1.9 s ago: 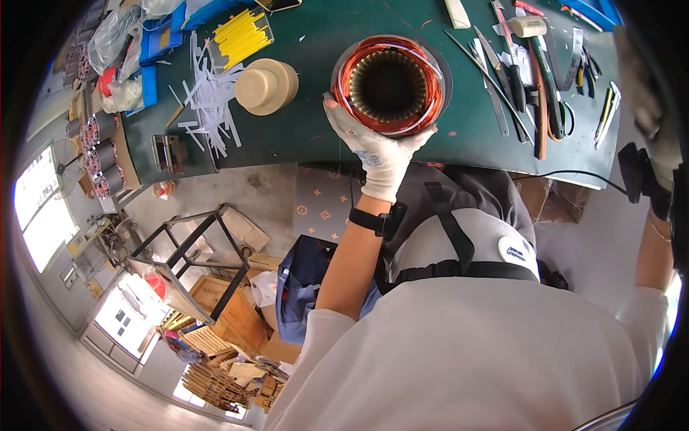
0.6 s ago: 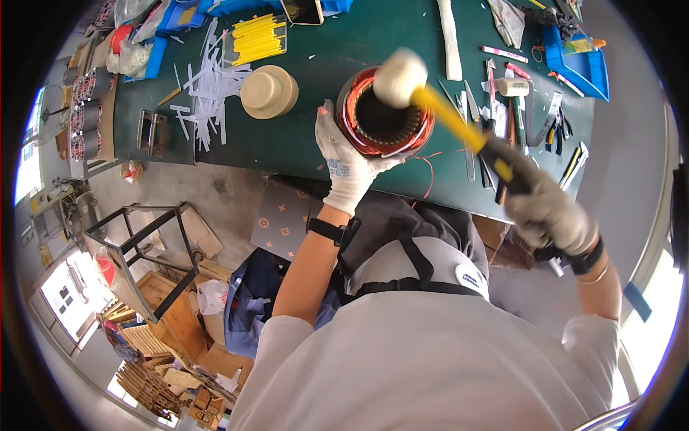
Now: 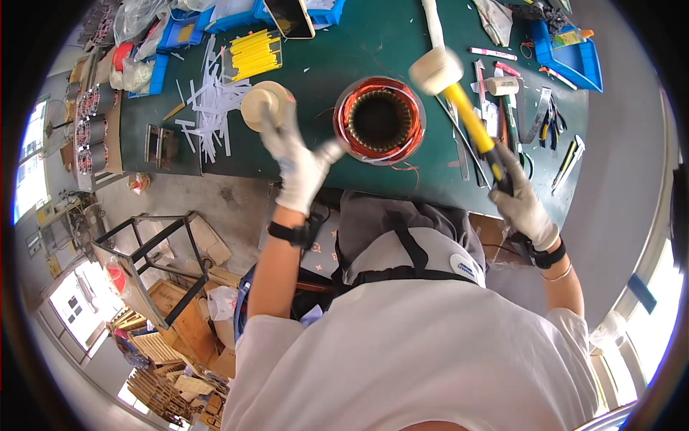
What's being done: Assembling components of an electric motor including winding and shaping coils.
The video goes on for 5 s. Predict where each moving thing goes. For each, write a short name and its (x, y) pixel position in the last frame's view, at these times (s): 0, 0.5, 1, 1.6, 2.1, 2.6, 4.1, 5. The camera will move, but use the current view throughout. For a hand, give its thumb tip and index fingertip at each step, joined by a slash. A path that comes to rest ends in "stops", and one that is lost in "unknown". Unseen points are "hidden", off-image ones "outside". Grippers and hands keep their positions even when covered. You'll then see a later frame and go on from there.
mallet with yellow and black handle: (474, 127) (515, 128) (504, 128) (496, 128) (495, 142) (481, 113) stops
beige stepped cylindrical forming plug: (266, 106) (259, 120) (380, 120) (386, 112) (387, 51) (404, 15) stops
left hand: (349, 141)/(286, 100) (262, 112)/(234, 104) (375, 115)/(355, 84) (392, 117)/(386, 84) (376, 37)/(351, 1) (414, 19)/outside (348, 102)/(332, 92) (394, 163)/(392, 145)
right hand: (497, 195)/(494, 144) (506, 188)/(517, 152) (499, 186)/(511, 147) (497, 184)/(505, 144) (493, 191)/(500, 161) (494, 159)/(499, 132) (361, 92)/(361, 77) (415, 146)/(404, 134)

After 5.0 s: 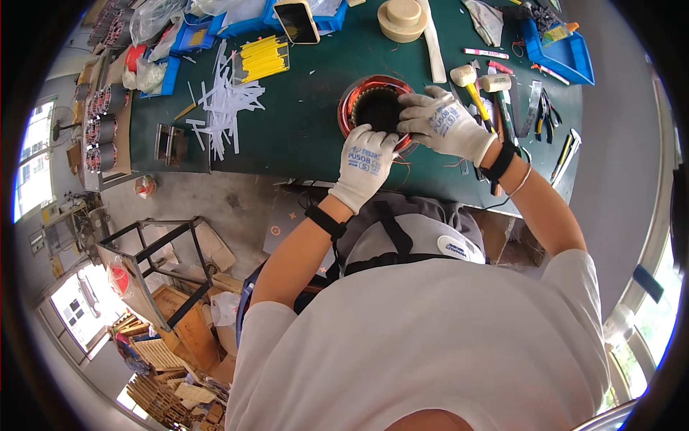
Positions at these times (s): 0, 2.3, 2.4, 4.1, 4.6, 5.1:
motor stator with copper windings: (377, 115) (383, 119) (385, 118) (373, 126) (397, 121) (369, 126)
mallet with yellow and black handle: (479, 106) (559, 67) (561, 67) hidden hidden hidden
left hand: (395, 155)/(393, 138) (403, 157)/(333, 111) (403, 157)/(334, 110) (403, 177)/(328, 133) (427, 167)/(356, 120) (406, 165)/(324, 134)
right hand: (414, 137)/(404, 126) (541, 120)/(524, 100) (541, 120)/(524, 100) (577, 191)/(564, 165) (633, 203)/(626, 189) (525, 62)/(519, 67)

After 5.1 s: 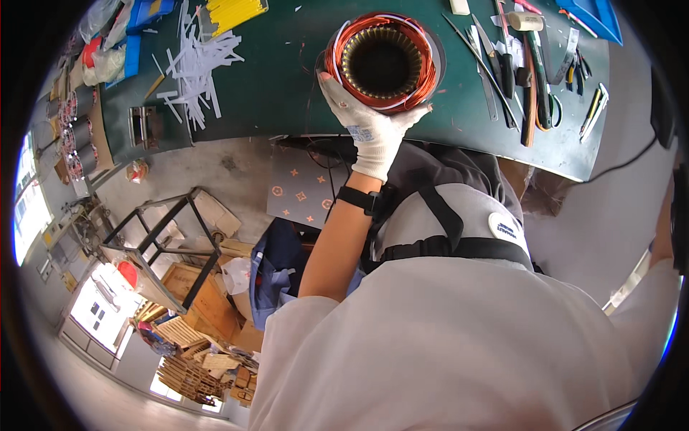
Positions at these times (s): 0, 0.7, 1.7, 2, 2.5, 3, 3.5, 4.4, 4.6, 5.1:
motor stator with copper windings: (381, 62) (383, 62) (385, 51) (373, 54) (376, 53) (373, 51) (379, 59) (381, 54) (365, 63) (381, 58)
mallet with yellow and black handle: hidden (465, 127) (540, 82) (567, 68) (555, 113) (510, 113) (459, 121) hidden outside hidden
left hand: (429, 110)/(322, 78) (402, 117)/(311, 60) (418, 91)/(395, 66) (405, 103)/(391, 72) (395, 101)/(380, 77) (400, 100)/(391, 81) (424, 91)/(320, 78) (424, 98)/(310, 73) (415, 121)/(298, 88) (424, 113)/(314, 75)

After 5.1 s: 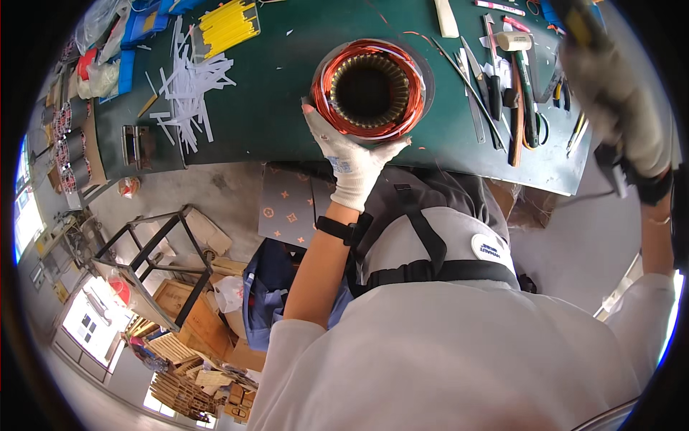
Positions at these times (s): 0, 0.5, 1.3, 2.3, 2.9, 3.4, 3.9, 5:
motor stator with copper windings: (369, 91) (365, 93) (362, 99) (359, 109) (351, 109) (343, 108) (336, 110) (327, 102)
mallet with yellow and black handle: (576, 16) (587, 33) (458, 149) (485, 86) stops
left hand: (409, 143)/(304, 109) (403, 149)/(305, 107) (387, 147)/(292, 96) (374, 113)/(373, 109) (375, 113)/(373, 109) (370, 112)/(369, 107) (363, 109)/(362, 104) (372, 116)/(367, 107)
right hand: (605, 128)/(584, 90) (598, 97)/(574, 83) (518, 183)/(475, 137) (499, 126)/(514, 101) (496, 147)/(512, 122) (489, 146)/(504, 120) (482, 152)/(496, 127) (481, 165)/(487, 146)

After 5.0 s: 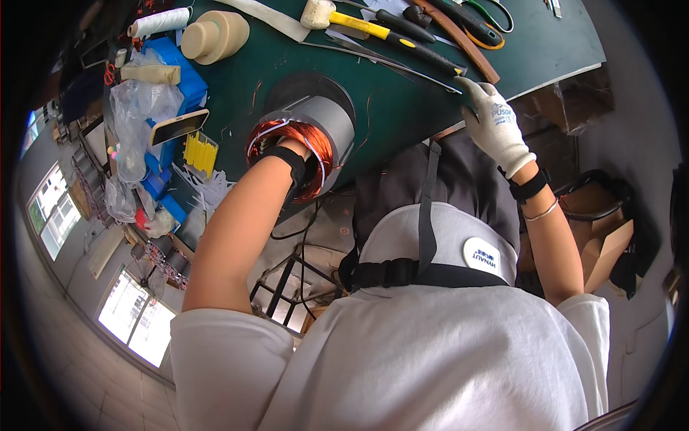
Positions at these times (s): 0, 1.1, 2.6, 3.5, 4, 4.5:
left hand: (334, 136)/(333, 124) (325, 139)/(322, 137) (301, 151)/(302, 148) (265, 169)/(242, 146) (293, 162)/(260, 146) (326, 193)/(278, 157)
right hand: (468, 106)/(460, 78) (497, 132)/(500, 106) (477, 133)/(476, 107) (446, 130)/(433, 102) (294, 122)/(266, 105) (266, 119)/(259, 100)

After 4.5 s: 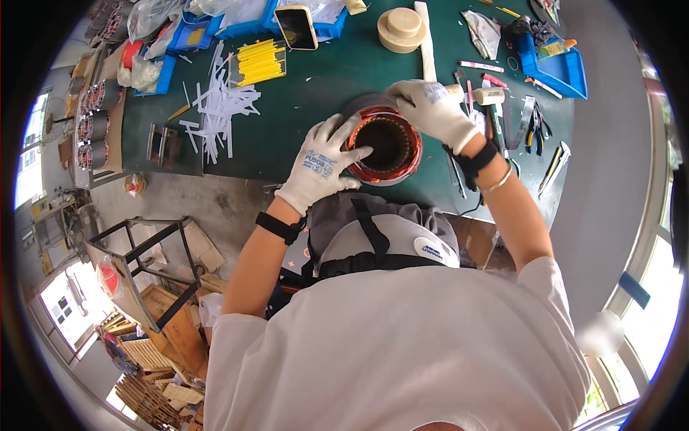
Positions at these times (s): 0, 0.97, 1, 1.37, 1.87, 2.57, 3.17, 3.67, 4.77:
beige stepped cylindrical forming plug: (402, 30) (402, 30) (402, 30) (402, 30) (402, 30) (402, 30) (399, 31) (427, 77) (391, 134)
left hand: (354, 185)/(371, 134) (304, 183)/(304, 171) (324, 195)/(324, 182) (366, 191)/(337, 160) (380, 94)/(380, 107) (223, 90)/(245, 101) (366, 174)/(374, 148) (385, 214)/(385, 207) (352, 132)/(340, 122)
right hand: (394, 109)/(394, 94) (411, 173)/(418, 169) (408, 175)/(416, 168) (399, 175)/(407, 174) (400, 188)/(402, 185) (510, 163)/(511, 163) (387, 40)/(390, 11) (455, 76)/(451, 49) (396, 160)/(379, 117)

